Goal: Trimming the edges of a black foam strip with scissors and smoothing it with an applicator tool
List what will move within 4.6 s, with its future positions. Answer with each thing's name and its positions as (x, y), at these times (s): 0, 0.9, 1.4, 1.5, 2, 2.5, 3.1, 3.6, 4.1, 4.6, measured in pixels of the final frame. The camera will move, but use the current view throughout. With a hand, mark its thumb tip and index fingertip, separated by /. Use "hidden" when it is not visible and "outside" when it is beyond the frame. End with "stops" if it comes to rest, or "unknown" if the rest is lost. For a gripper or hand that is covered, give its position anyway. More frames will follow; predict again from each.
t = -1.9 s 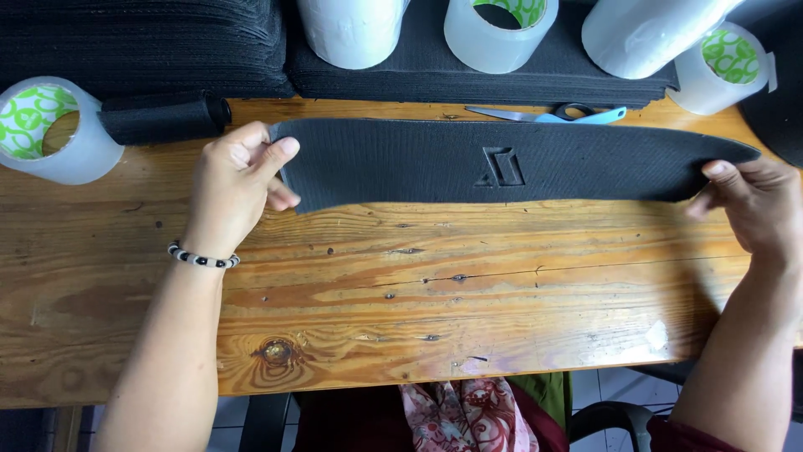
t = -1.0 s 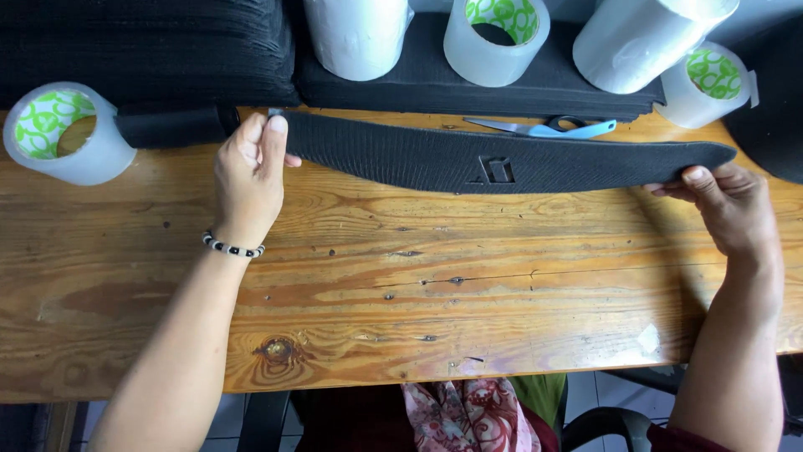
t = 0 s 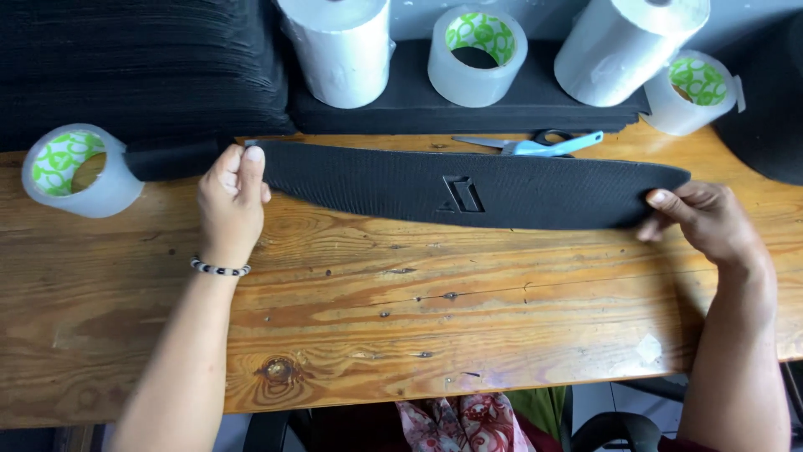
black foam strip with logo: (462, 190) (482, 195) (469, 183) (467, 177) (475, 193) (481, 196) (481, 202) (480, 206) (468, 240) (461, 195)
left hand: (254, 152)/(259, 181) (290, 164)/(276, 196) (279, 160)/(262, 200) (273, 158)/(267, 193) (269, 164)/(274, 195) (274, 164)/(271, 203) (267, 173)/(257, 208) (275, 184)/(288, 185) (284, 221)/(294, 222) (239, 139)/(234, 169)
right hand: (647, 196)/(645, 222) (666, 191)/(692, 225) (655, 170)/(662, 189) (653, 168)/(660, 185) (665, 187)/(650, 205) (687, 188)/(682, 209) (692, 194)/(715, 221) (682, 214)/(673, 215) (658, 244)/(642, 255) (661, 221)/(690, 253)

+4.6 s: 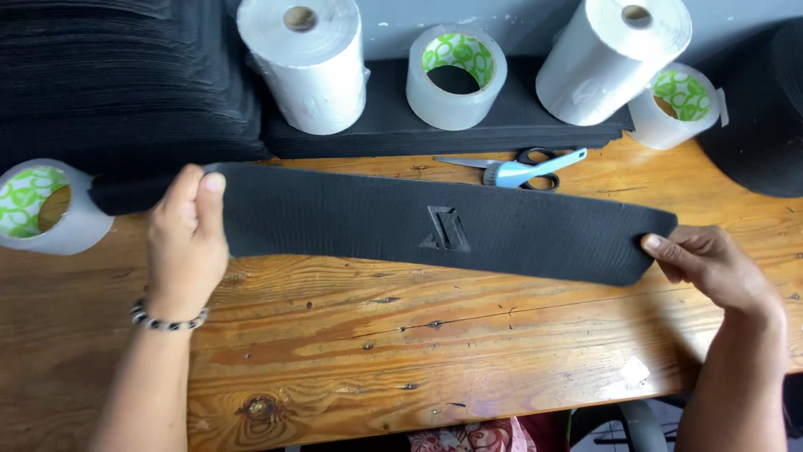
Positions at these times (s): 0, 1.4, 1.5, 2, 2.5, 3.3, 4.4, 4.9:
black foam strip with logo: (444, 226) (499, 306) (501, 305) (480, 287) (362, 250) (283, 260) (304, 297) (308, 299)
left hand: (210, 179)/(206, 209) (401, 199)/(384, 207) (397, 194)/(391, 202) (411, 204)/(382, 142) (382, 177)/(371, 185) (361, 211)/(362, 191) (358, 240)/(361, 230) (360, 243)/(362, 231)
right hand: (647, 242)/(677, 276) (408, 200)/(412, 182) (410, 198)/(422, 181) (429, 129)/(449, 128) (531, 75)/(555, 92) (479, 244)/(488, 246) (476, 228)/(462, 226) (476, 235)/(473, 244)

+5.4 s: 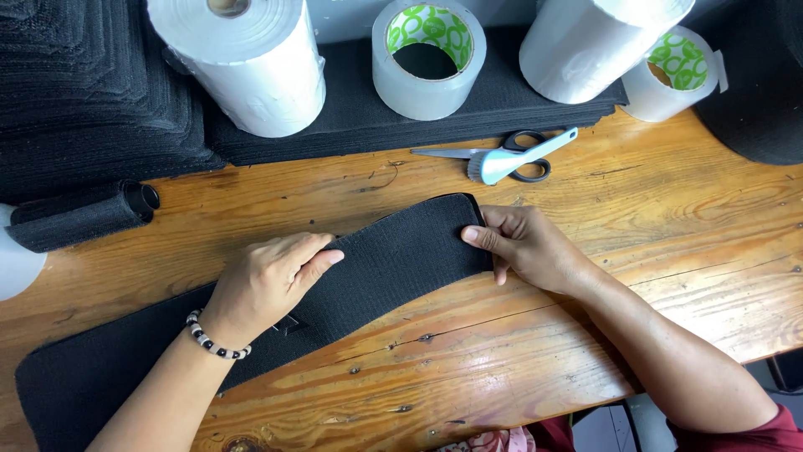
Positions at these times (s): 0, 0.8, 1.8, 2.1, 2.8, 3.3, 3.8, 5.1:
black foam strip with logo: (279, 326) (263, 377) (276, 369) (278, 367) (280, 368) (280, 366) (272, 364) (270, 367)
light blue brush: (517, 158) (517, 158) (517, 158) (517, 158) (517, 158) (517, 158) (519, 174) (536, 221)
left hand: (334, 256)/(334, 239) (432, 239)/(426, 223) (412, 216)/(384, 239) (413, 216)/(385, 236) (408, 216)/(375, 242) (405, 213)/(371, 243) (396, 205)/(368, 228) (401, 208)/(374, 221)
right hand: (465, 233)/(465, 245) (446, 254)/(444, 264) (440, 257)/(449, 277) (440, 256)/(449, 274) (452, 256)/(455, 253) (499, 187)/(500, 175) (526, 191)/(530, 166) (444, 250)/(438, 243)

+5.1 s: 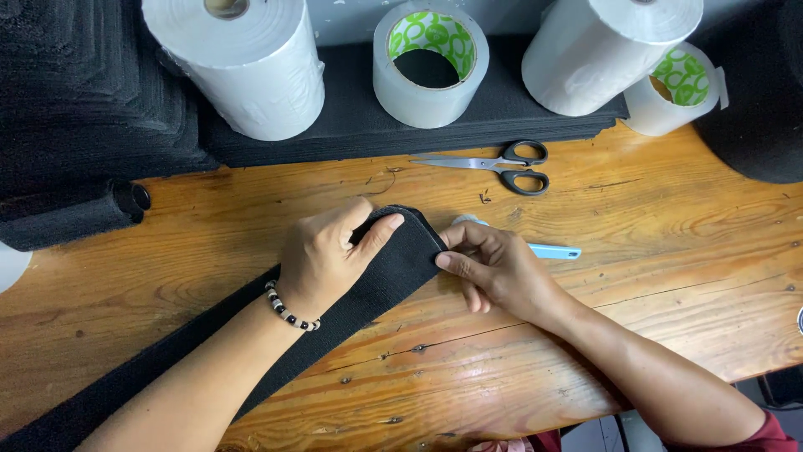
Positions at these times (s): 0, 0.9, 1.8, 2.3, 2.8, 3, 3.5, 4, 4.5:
black foam strip with logo: (257, 377) (265, 372) (265, 360) (264, 361) (259, 357) (259, 357) (253, 358) (249, 361) (250, 364)
left hand: (396, 217)/(369, 230) (389, 211)/(367, 246) (395, 216)/(411, 214) (404, 243)/(420, 206) (396, 232)/(410, 196) (395, 232)/(409, 196) (388, 227)/(399, 193) (385, 226)/(396, 191) (383, 216)/(398, 190)
right hand: (439, 260)/(433, 252) (433, 259)/(428, 253) (440, 260)/(422, 221) (440, 259)/(431, 211) (442, 262)/(438, 211) (444, 257)/(440, 213) (542, 186)/(541, 161) (535, 185)/(537, 150) (526, 186)/(526, 164)

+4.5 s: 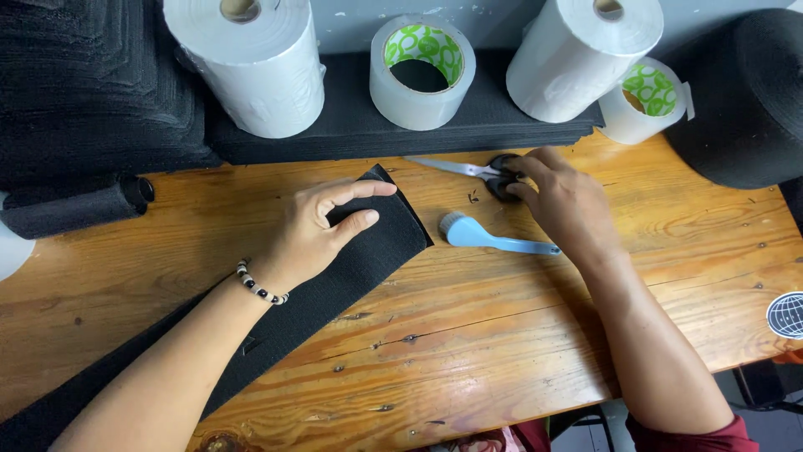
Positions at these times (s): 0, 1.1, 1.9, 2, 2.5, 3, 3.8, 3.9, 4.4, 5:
black foam strip with logo: (251, 345) (248, 352) (245, 348) (238, 348) (231, 343) stops
black-handled scissors: (481, 172) (450, 228) (444, 220) (455, 200) (438, 229) (435, 237) stops
left hand: (379, 209)/(393, 185) (383, 219)/(398, 198) (367, 211)/(386, 212) (356, 205)/(376, 205) (338, 184)/(357, 183) stops
right hand: (513, 188)/(512, 168) (425, 249)/(446, 213) (429, 239)/(450, 206) (442, 226)/(467, 189) (446, 268)/(463, 236) (448, 276)/(467, 254) stops

